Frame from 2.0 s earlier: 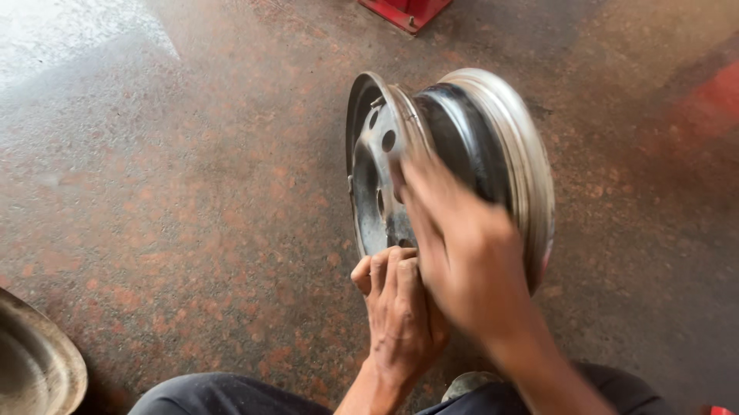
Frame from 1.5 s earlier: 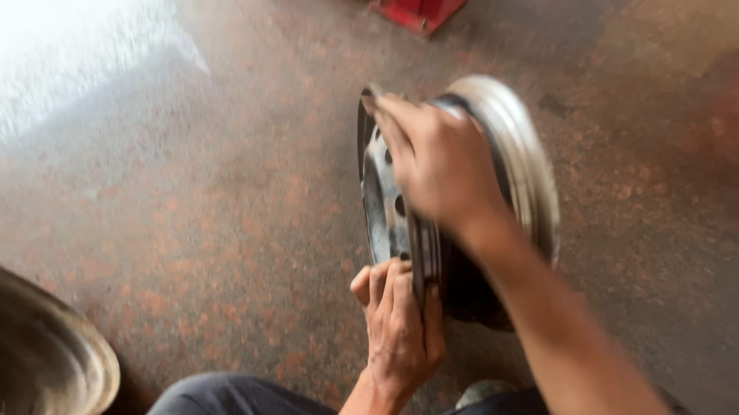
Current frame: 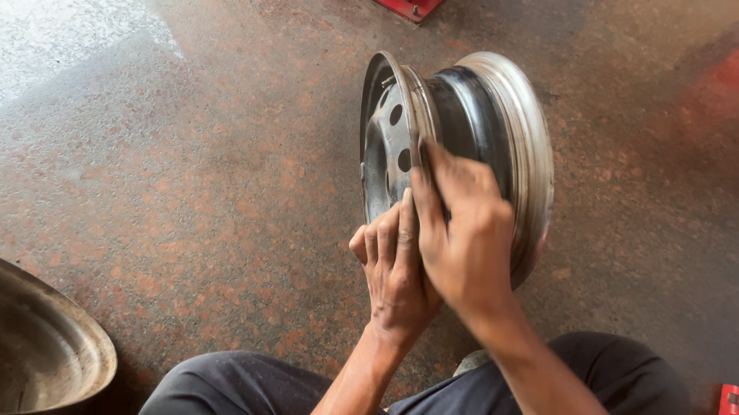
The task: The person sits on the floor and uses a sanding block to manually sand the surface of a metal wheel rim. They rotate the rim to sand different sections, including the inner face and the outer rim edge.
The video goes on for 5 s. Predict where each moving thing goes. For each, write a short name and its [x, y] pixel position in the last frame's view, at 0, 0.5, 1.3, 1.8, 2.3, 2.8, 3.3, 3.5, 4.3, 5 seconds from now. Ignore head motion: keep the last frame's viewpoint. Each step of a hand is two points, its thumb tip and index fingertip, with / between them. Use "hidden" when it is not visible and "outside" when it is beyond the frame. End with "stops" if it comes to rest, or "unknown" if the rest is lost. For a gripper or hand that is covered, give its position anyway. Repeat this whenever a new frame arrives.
silver and black steel wheel rim: [457, 171] [455, 164] [456, 159] [458, 171] [442, 156] [438, 164] [428, 153] [431, 160] [432, 151] [441, 173]
folded maroon sandpaper pad: [425, 152] [417, 176] [406, 147] [408, 153] [394, 161] [386, 98] [357, 138] [368, 97] [361, 41] [369, 94]
left hand: [429, 239]/[404, 195] [441, 251]/[409, 205] [443, 240]/[408, 195] [428, 244]/[404, 200] [397, 227]/[378, 186] [404, 224]/[386, 181] [416, 224]/[411, 214] [411, 228]/[402, 206] [402, 238]/[404, 232] [411, 239]/[406, 238]
right hand: [416, 175]/[423, 139] [411, 190]/[422, 160] [400, 164]/[413, 135] [409, 181]/[419, 147] [403, 197]/[403, 157] [385, 123]/[392, 86] [362, 164]/[362, 122] [370, 120]/[381, 81] [364, 52]/[370, 53] [370, 115]/[380, 84]

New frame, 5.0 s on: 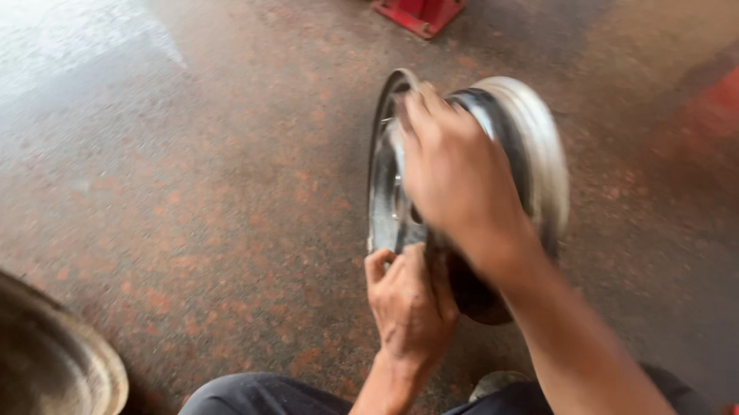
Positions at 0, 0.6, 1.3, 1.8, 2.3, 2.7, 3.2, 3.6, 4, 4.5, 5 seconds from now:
silver and black steel wheel rim: [468, 194] [463, 188] [473, 192] [466, 190] [466, 189] [429, 212] [394, 198] [401, 191] [410, 188] [412, 191] [406, 190]
folded maroon sandpaper pad: [402, 111] [402, 161] [406, 127] [407, 95] [414, 110] [516, 187] [480, 106] [411, 87] [394, 93] [423, 84] [463, 85]
left hand: [435, 259]/[430, 258] [434, 267]/[432, 253] [434, 279]/[437, 271] [437, 259]/[436, 256] [431, 247]/[431, 245] [367, 200]/[362, 217] [304, 147]/[298, 153] [359, 171]/[315, 150] [383, 166]/[338, 148] [378, 166]/[335, 149] [372, 165]/[331, 149]
right hand: [403, 133]/[411, 101] [402, 167]/[411, 118] [415, 124]/[420, 112] [416, 123]/[424, 93] [419, 144]/[428, 114] [575, 177]/[519, 157] [458, 124]/[467, 114] [401, 124]/[408, 89] [391, 129]/[405, 94] [410, 118]/[428, 108] [428, 110]/[454, 110]

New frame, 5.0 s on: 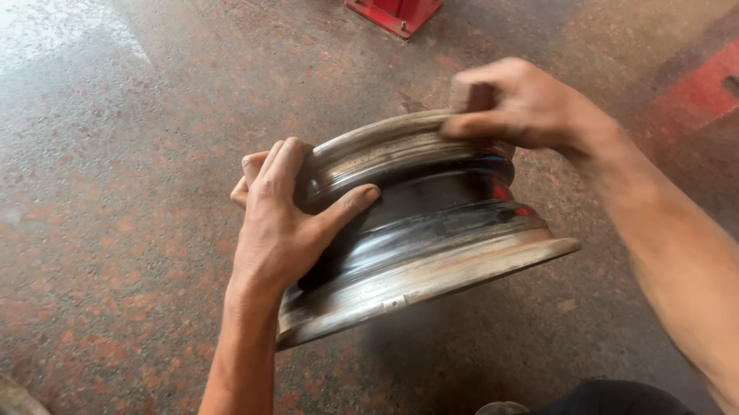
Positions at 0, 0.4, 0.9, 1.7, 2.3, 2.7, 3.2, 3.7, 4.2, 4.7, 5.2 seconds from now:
silver and black steel wheel rim: [416, 225] [426, 225] [427, 223] [438, 220] [419, 244] [421, 250] [418, 254] [403, 241] [394, 238] [399, 243] [402, 240]
folded maroon sandpaper pad: [477, 100] [433, 101] [500, 103] [538, 109] [473, 141] [437, 149] [468, 146] [492, 148] [490, 146] [407, 151] [493, 140]
left hand: [375, 199]/[325, 180] [391, 199]/[341, 176] [387, 199]/[341, 177] [337, 184]/[327, 206] [321, 180]/[301, 214] [336, 181]/[305, 218] [326, 180]/[299, 219] [318, 182]/[305, 156] [368, 210]/[323, 157] [405, 199]/[367, 151] [405, 198]/[362, 149]
right hand: [438, 132]/[465, 128] [421, 138]/[442, 126] [457, 129]/[484, 129] [508, 123]/[511, 122] [455, 156]/[472, 151] [434, 165]/[452, 155] [446, 165]/[466, 156] [471, 154]/[485, 141] [443, 147]/[463, 142] [407, 158]/[416, 147] [453, 146]/[470, 140]

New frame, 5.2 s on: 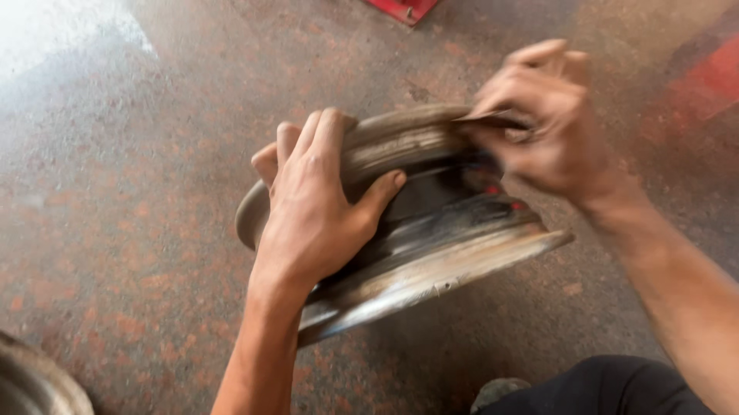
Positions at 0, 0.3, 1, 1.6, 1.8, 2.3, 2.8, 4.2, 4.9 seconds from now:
silver and black steel wheel rim: [398, 219] [394, 216] [399, 222] [398, 216] [395, 211] [399, 212] [402, 204] [405, 223] [410, 221]
folded maroon sandpaper pad: [491, 120] [495, 112] [497, 116] [424, 116] [458, 109] [445, 106] [502, 108] [533, 129] [441, 116]
left hand: [402, 177]/[359, 128] [400, 177]/[356, 124] [400, 177]/[354, 124] [397, 175]/[351, 122] [391, 173]/[347, 124] [391, 178]/[346, 124] [385, 175]/[338, 123] [350, 159]/[290, 100] [338, 178]/[279, 127]
right hand: [451, 126]/[467, 120] [442, 125]/[463, 117] [453, 123]/[466, 113] [413, 128]/[423, 120] [426, 126]/[430, 116] [425, 126]/[439, 119] [440, 111]/[457, 110] [526, 128]/[549, 100] [445, 142]/[434, 114]

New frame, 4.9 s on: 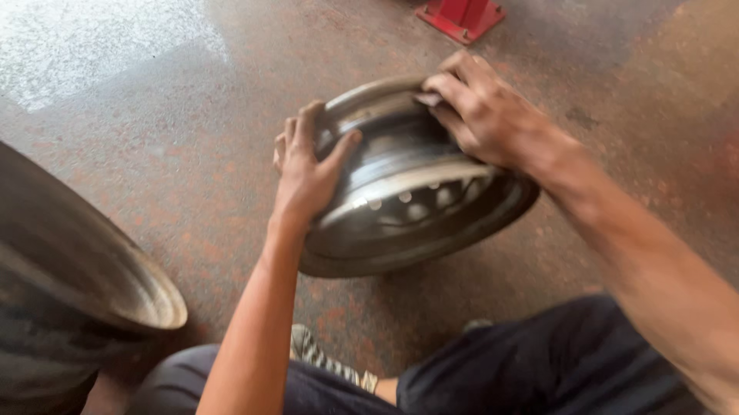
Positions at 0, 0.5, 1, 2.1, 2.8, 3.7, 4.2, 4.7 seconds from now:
silver and black steel wheel rim: [410, 180] [395, 175] [396, 166] [398, 167] [402, 166] [401, 168] [399, 167] [400, 162]
folded maroon sandpaper pad: [430, 99] [395, 114] [421, 105] [419, 114] [405, 129] [418, 128] [424, 124] [401, 124]
left hand: [357, 139]/[324, 108] [372, 141]/[339, 108] [378, 137]/[347, 106] [382, 143]/[350, 109] [379, 144]/[349, 110] stops
right hand: [432, 118]/[426, 98] [423, 134]/[406, 117] [435, 126]/[412, 106] [423, 134]/[407, 118] [415, 136]/[397, 116] [424, 142]/[408, 116] [440, 145]/[415, 108] [428, 139]/[404, 106]

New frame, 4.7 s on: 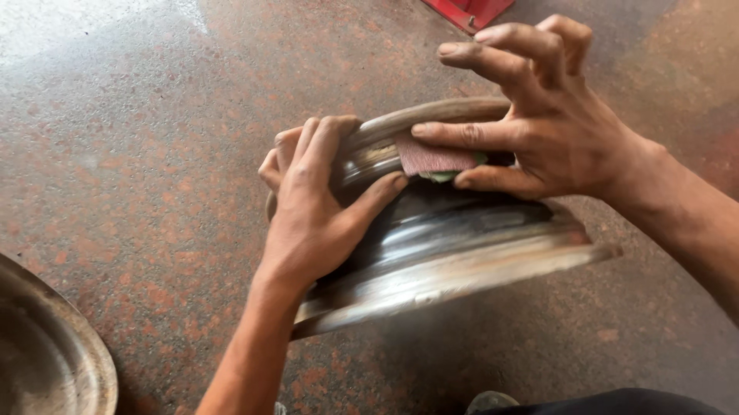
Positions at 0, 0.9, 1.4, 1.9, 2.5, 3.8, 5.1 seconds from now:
silver and black steel wheel rim: [436, 217] [434, 222] [434, 221] [439, 223] [446, 224] [478, 223] [510, 229]
folded maroon sandpaper pad: [435, 157] [470, 160] [504, 154] [526, 154] [428, 172] [441, 173] [609, 66]
left hand: [401, 192]/[358, 136] [397, 197]/[361, 133] [394, 198]/[355, 137] [390, 196]/[354, 135] [419, 195]/[384, 123] [413, 199]/[380, 146] [440, 244]/[390, 222]
right hand: [474, 183]/[441, 130] [487, 194]/[464, 128] [498, 190]/[481, 128] [522, 189]/[506, 133] [462, 196]/[439, 140] [470, 187]/[439, 148] [598, 95]/[585, 76]

